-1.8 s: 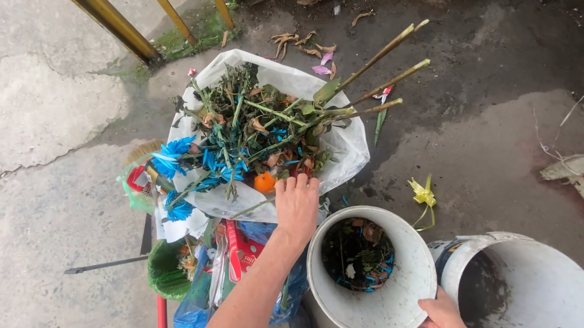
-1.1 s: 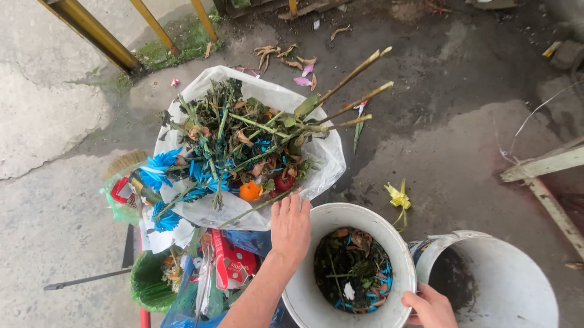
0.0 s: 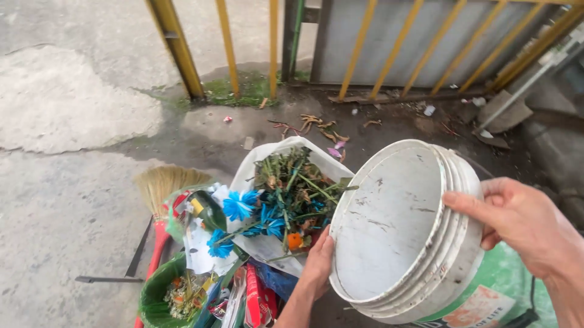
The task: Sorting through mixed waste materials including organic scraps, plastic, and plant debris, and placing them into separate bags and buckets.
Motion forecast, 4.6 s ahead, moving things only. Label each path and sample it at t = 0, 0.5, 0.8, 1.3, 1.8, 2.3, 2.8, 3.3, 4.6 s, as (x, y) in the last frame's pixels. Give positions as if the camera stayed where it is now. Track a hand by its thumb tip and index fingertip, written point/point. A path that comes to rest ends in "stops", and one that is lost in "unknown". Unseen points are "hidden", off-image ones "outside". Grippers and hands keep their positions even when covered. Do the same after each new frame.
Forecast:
white and green paint bucket: (429, 241) (456, 150) (454, 118) (423, 185) (418, 190) (422, 192) (413, 173) (404, 159) (446, 155)
left hand: (329, 235)/(329, 226) (341, 183)/(342, 169) (338, 153)/(340, 138) (325, 225)/(335, 217) (325, 229)/(338, 231) (329, 242)/(343, 243) (335, 238)/(356, 231) (341, 226)/(362, 221) (365, 198)/(368, 189)

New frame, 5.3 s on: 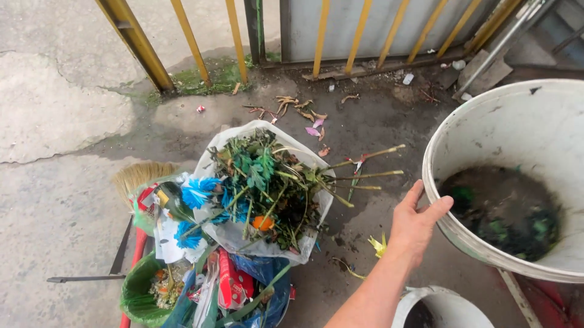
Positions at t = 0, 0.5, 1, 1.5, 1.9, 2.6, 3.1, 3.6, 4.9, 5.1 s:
white and green paint bucket: (511, 182) (435, 222) (395, 243) (379, 253) stops
white plastic bag of plant waste: (265, 190) (265, 190) (265, 190) (265, 190) (265, 190) (281, 184) (288, 184) (280, 177) (282, 172) (273, 163)
left hand: (451, 200)/(419, 184) (395, 245)/(371, 220) (357, 264)/(341, 245) (341, 274)/(329, 254) (330, 248)/(321, 239) (269, 229)/(271, 229) (213, 209)/(194, 212) (197, 179)/(203, 187) (190, 147)/(196, 153) (182, 142)/(190, 147)

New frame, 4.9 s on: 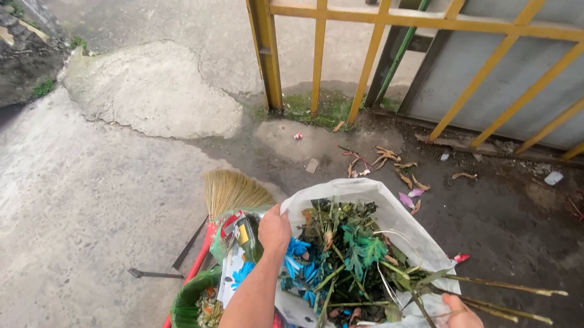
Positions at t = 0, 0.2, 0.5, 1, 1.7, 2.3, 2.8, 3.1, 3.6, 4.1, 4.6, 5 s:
white plastic bag of plant waste: (363, 260) (359, 254) (356, 246) (355, 246) (353, 259) (356, 262) (349, 253) (346, 252) (348, 252) (350, 254) (347, 250) (342, 249)
left hand: (283, 211)/(285, 218) (277, 204)/(282, 210) (259, 196)/(267, 201) (229, 166)/(238, 172) (256, 209)/(267, 218) (343, 245)/(341, 247) (354, 250)/(352, 267) (363, 271)/(342, 274) (340, 260)/(347, 253) (335, 257)/(343, 257) (343, 247)/(340, 242) (338, 289)/(327, 249)

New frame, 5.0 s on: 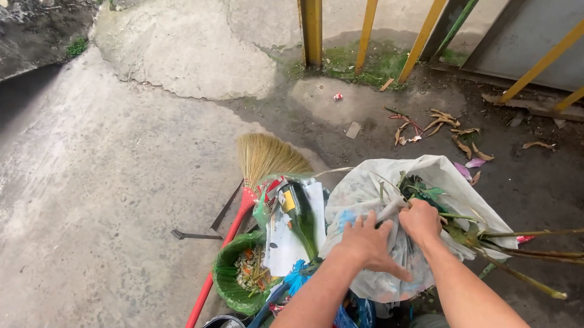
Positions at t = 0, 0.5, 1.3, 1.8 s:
white plastic bag of plant waste: (406, 223) (413, 226) (416, 232) (415, 250)
left hand: (410, 270)/(388, 222) (372, 226)/(368, 223) (384, 232)/(380, 217) (380, 295)/(378, 257)
right hand: (407, 211)/(407, 218) (410, 214)/(417, 198) (404, 242)/(422, 215) (407, 306)/(427, 274)

